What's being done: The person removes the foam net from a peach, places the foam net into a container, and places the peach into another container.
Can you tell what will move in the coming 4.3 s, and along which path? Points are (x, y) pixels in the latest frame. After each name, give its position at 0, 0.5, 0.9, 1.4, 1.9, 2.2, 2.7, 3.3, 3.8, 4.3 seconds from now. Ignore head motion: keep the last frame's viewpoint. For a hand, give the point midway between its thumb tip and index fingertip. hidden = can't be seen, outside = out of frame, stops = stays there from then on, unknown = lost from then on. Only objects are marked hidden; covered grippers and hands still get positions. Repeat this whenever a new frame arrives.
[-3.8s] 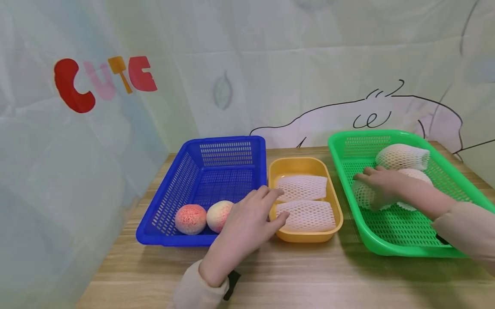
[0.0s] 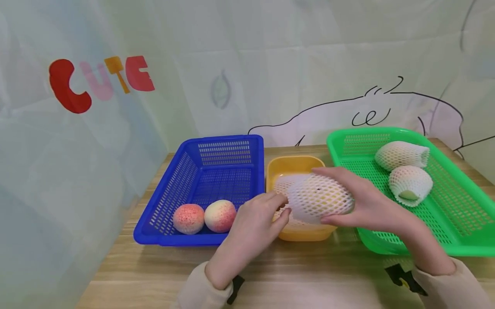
yellow peach: (325, 198) (319, 200) (314, 200) (305, 201) (300, 202) (297, 202) (290, 200) (277, 191) (248, 178) (228, 179)
white foam net: (320, 198) (314, 202) (311, 202) (310, 203) (310, 203) (310, 202) (309, 199) (313, 188) (311, 175) (299, 178)
left hand: (279, 207) (285, 211) (287, 210) (286, 212) (284, 211) (282, 208) (278, 201) (269, 193) (237, 180) (218, 182)
right hand: (307, 196) (302, 197) (299, 198) (299, 198) (301, 197) (303, 196) (309, 192) (318, 181) (317, 174) (306, 179)

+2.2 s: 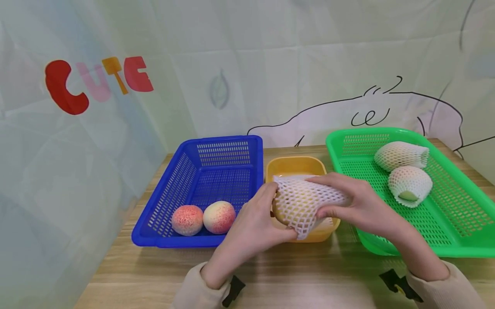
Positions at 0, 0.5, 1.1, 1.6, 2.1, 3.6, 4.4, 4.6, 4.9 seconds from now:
yellow peach: (295, 203) (289, 201) (276, 192) (246, 179) (226, 180) (242, 188) (241, 191) stops
white foam net: (309, 203) (308, 200) (312, 189) (310, 176) (298, 179) (298, 188) (296, 192) (295, 194) (294, 199)
left hand: (281, 209) (276, 202) (268, 194) (235, 181) (217, 183) (231, 187) (238, 192) stops
right hand: (302, 198) (308, 193) (317, 182) (315, 175) (305, 180) (293, 197) (291, 202) (293, 202) (294, 207)

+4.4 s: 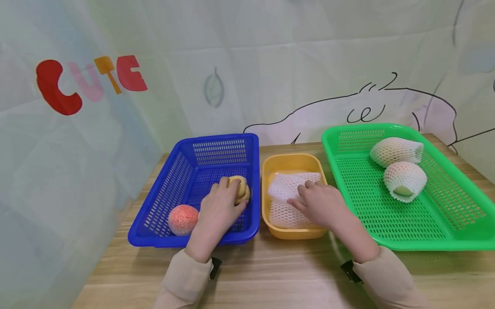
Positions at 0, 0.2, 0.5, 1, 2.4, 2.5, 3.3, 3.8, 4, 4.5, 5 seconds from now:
left hand: (234, 191) (234, 189) (235, 188) (236, 187) (246, 189) (248, 190) (260, 192) (261, 193) (262, 195) (264, 197) (264, 198)
right hand: (287, 200) (289, 200) (290, 205) (291, 201) (307, 190) (310, 189) (330, 184) (350, 204) (367, 205) (384, 193) (384, 169)

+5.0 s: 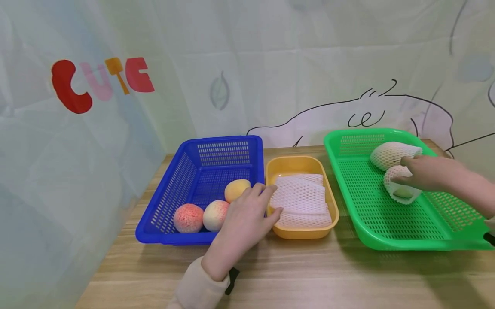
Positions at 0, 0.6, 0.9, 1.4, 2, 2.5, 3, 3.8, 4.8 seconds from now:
red and cream peach: (403, 183) (403, 183) (401, 180) (397, 179) (395, 174) (398, 163) (390, 163) (373, 170) (360, 187)
white foam net: (403, 185) (403, 185) (401, 182) (397, 181) (395, 175) (396, 163) (388, 163) (371, 170) (358, 186)
right hand: (385, 171) (382, 169) (378, 171) (374, 178) (377, 174) (375, 165) (370, 164) (355, 171) (339, 187)

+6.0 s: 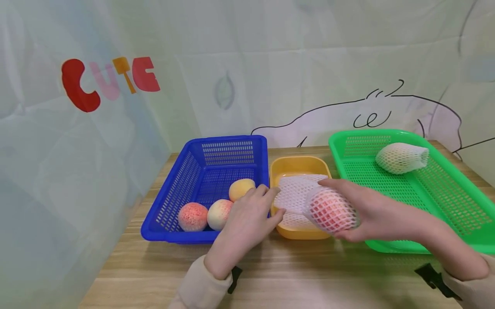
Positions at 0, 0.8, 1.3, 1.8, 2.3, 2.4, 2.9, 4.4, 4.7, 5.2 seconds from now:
red and cream peach: (333, 210) (315, 213) (314, 209) (311, 209) (309, 208) (307, 207) (302, 205) (287, 191) (281, 187) (268, 180)
white foam net: (331, 210) (313, 212) (312, 209) (312, 209) (312, 209) (312, 209) (312, 207) (311, 192) (312, 188) (310, 177)
left hand: (272, 199) (278, 204) (285, 206) (288, 206) (290, 205) (289, 205) (287, 205) (279, 191) (274, 188) (261, 180)
right hand: (315, 207) (300, 209) (301, 205) (301, 204) (302, 202) (301, 202) (301, 200) (313, 199) (313, 192) (316, 177)

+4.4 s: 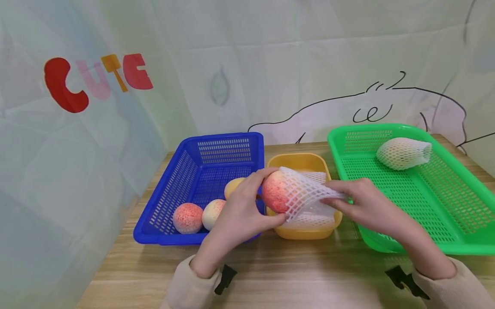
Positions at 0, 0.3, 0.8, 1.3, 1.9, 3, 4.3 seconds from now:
red and cream peach: (282, 191) (276, 187) (262, 180) (238, 176) (209, 174) (204, 188) (213, 191)
white foam net: (307, 192) (309, 188) (307, 177) (298, 177) (293, 193) (293, 207) (293, 207)
left hand: (274, 192) (269, 188) (255, 181) (229, 175) (200, 171) (194, 185) (203, 189)
right hand: (309, 199) (310, 192) (312, 177) (312, 181) (303, 201) (296, 220) (300, 219)

